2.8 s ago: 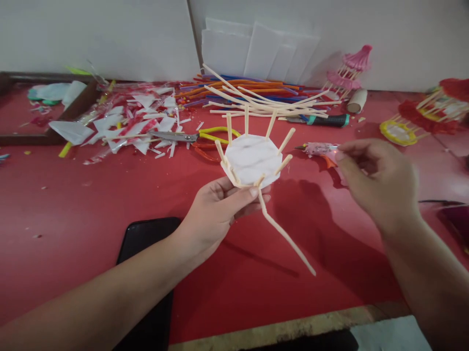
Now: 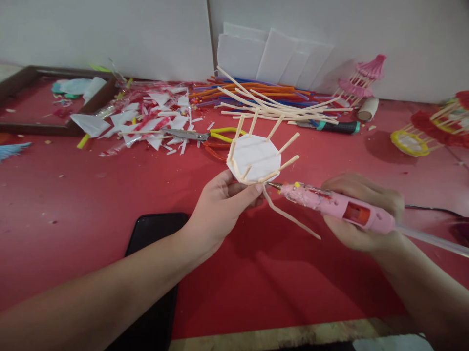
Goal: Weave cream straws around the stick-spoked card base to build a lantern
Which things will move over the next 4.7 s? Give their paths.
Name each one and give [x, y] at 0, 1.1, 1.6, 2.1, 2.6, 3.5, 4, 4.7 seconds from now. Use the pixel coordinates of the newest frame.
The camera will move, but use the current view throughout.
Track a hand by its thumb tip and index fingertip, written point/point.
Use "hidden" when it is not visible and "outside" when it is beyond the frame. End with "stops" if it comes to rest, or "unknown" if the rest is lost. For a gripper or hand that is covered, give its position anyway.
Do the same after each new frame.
white card base with stick spokes: [254, 159] [253, 159] [252, 160] [252, 160] [254, 159] [268, 168] [276, 171] [280, 168]
pink hot glue gun: [341, 207] [344, 199] [344, 196] [333, 154] [333, 161] [345, 165] stops
cream weaving straw: [289, 216] [287, 216] [287, 216] [287, 217] [288, 218] [294, 197] [291, 199] [317, 233]
left hand: [267, 184]/[260, 170] [266, 183]/[258, 170] [266, 184]/[258, 172] [264, 182]/[259, 174] [266, 184]/[260, 175] [276, 193]/[270, 185] [282, 198]/[277, 187] [282, 195]/[278, 180]
right hand: [326, 207]/[326, 201] [330, 199]/[331, 201] [332, 198]/[333, 197] [334, 170]/[345, 161] [340, 167]/[342, 168] [306, 200]/[304, 204] [306, 194]/[302, 195] [299, 186]/[304, 199]

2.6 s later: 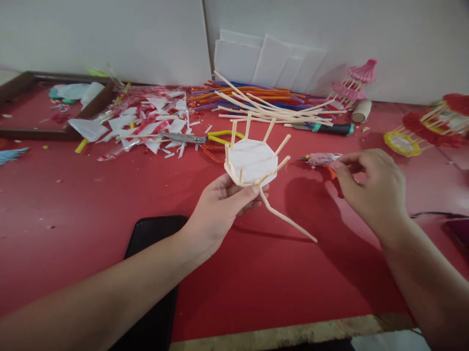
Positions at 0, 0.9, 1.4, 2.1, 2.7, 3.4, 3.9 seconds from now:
white card base with stick spokes: [251, 162] [266, 170] [273, 173] [277, 169] [284, 166] [280, 168] [277, 170]
pink hot glue gun: [329, 162] [339, 166] stops
cream weaving straw: [286, 218] [292, 198] [289, 200] [314, 233] [300, 239] [299, 244] [299, 246]
left hand: [263, 186]/[258, 177] [273, 194]/[268, 187] [280, 199]/[274, 189] [280, 197]/[275, 182] [281, 200]/[277, 194] [285, 200]/[286, 204] [280, 201]/[279, 208]
right hand: [336, 168]/[338, 169] [304, 201]/[301, 205] [304, 195]/[300, 195] [296, 188]/[301, 199] [291, 199]/[300, 216] [286, 198]/[290, 212] [282, 198]/[288, 211]

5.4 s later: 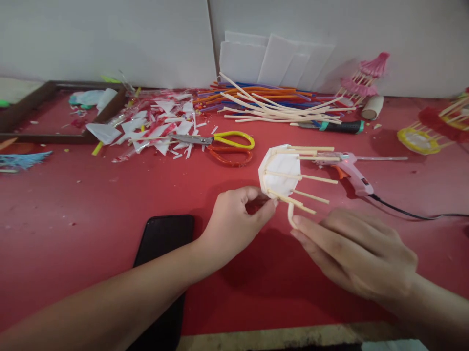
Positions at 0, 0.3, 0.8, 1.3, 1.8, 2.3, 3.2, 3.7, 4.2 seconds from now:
cream weaving straw: [292, 218] [280, 213] [276, 234] [289, 244] [317, 258] [317, 254] hidden hidden hidden
left hand: [276, 203]/[276, 207] [284, 200]/[282, 210] [279, 203]/[280, 205] [279, 204]/[282, 209] [278, 207]/[279, 211] [278, 207]/[281, 208] [287, 204]/[291, 204] [285, 212]/[291, 205] [281, 214]/[293, 202]
right hand: [303, 230]/[296, 225] [288, 227]/[281, 230] [289, 220]/[278, 217] [292, 212]/[287, 213] [286, 209]/[291, 221] [288, 202]/[298, 218] [291, 199]/[295, 211] [293, 207]/[294, 215] [292, 208]/[293, 212]

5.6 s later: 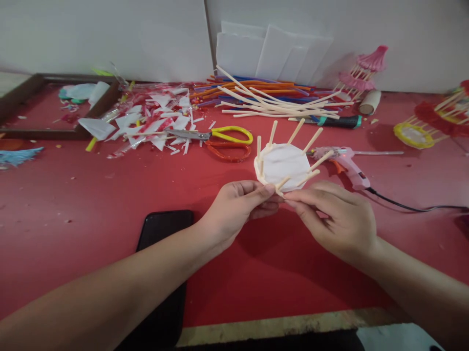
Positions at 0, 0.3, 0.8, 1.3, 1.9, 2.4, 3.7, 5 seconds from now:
white card base with stick spokes: [283, 167] [279, 165] [282, 167] [278, 169] [279, 168] [276, 171] [268, 158] [272, 168]
cream weaving straw: [281, 194] [288, 189] [290, 193] [282, 193] hidden hidden [297, 192] [277, 201]
left hand: [280, 185]/[279, 194] [281, 185]/[280, 189] [284, 192]/[282, 194] [288, 196]/[284, 183] [288, 195]/[288, 191] [286, 195]/[284, 191] [270, 192]/[271, 184] [278, 193]/[279, 192]
right hand: [296, 200]/[282, 200] [298, 192]/[295, 192] [299, 192]/[295, 189] [294, 198]/[287, 194] [295, 198]/[290, 197] [292, 199]/[288, 198] [310, 203]/[307, 207] [280, 216]/[276, 217]

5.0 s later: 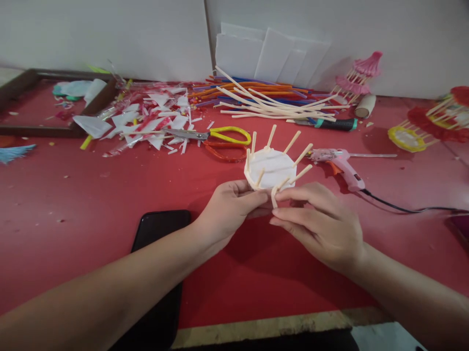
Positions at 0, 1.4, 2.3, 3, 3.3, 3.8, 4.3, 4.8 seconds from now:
white card base with stick spokes: [270, 169] [276, 160] [284, 162] [282, 164] [273, 167] [282, 175] [276, 166] [277, 155]
cream weaving straw: [275, 202] [279, 188] hidden hidden [279, 207] [292, 197] [282, 212] [290, 202]
left hand: [276, 194]/[277, 193] [282, 192]/[279, 181] [286, 198]/[283, 190] [282, 192]/[280, 185] [273, 191]/[272, 193] [272, 200]/[269, 201] [273, 185]/[268, 190] [275, 186]/[271, 184]
right hand: [278, 217]/[273, 218] [289, 200]/[284, 199] [290, 205]/[284, 203] [287, 206]/[281, 209] [284, 216]/[288, 223] [310, 200]/[311, 202] [296, 229]/[299, 243] [310, 218]/[314, 225]

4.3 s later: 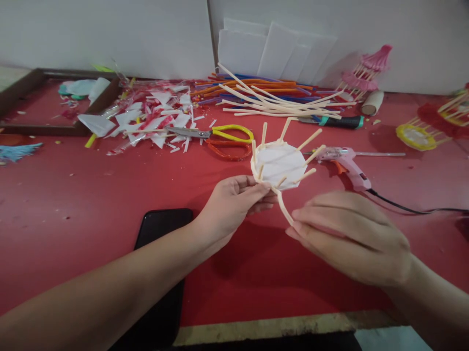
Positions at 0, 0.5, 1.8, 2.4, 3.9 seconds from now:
white card base with stick spokes: [279, 165] [280, 153] [264, 166] [273, 163] [290, 169]
cream weaving straw: [285, 212] [294, 201] [284, 209] [292, 200] hidden
left hand: [276, 183]/[271, 189] [278, 185]/[274, 183] [287, 197]/[288, 182] [283, 193]/[282, 185] [291, 211]/[286, 198]
right hand: [300, 229]/[303, 244] [314, 218]/[319, 226] [297, 210]/[291, 218] [308, 208]/[303, 212] [289, 203]/[304, 231]

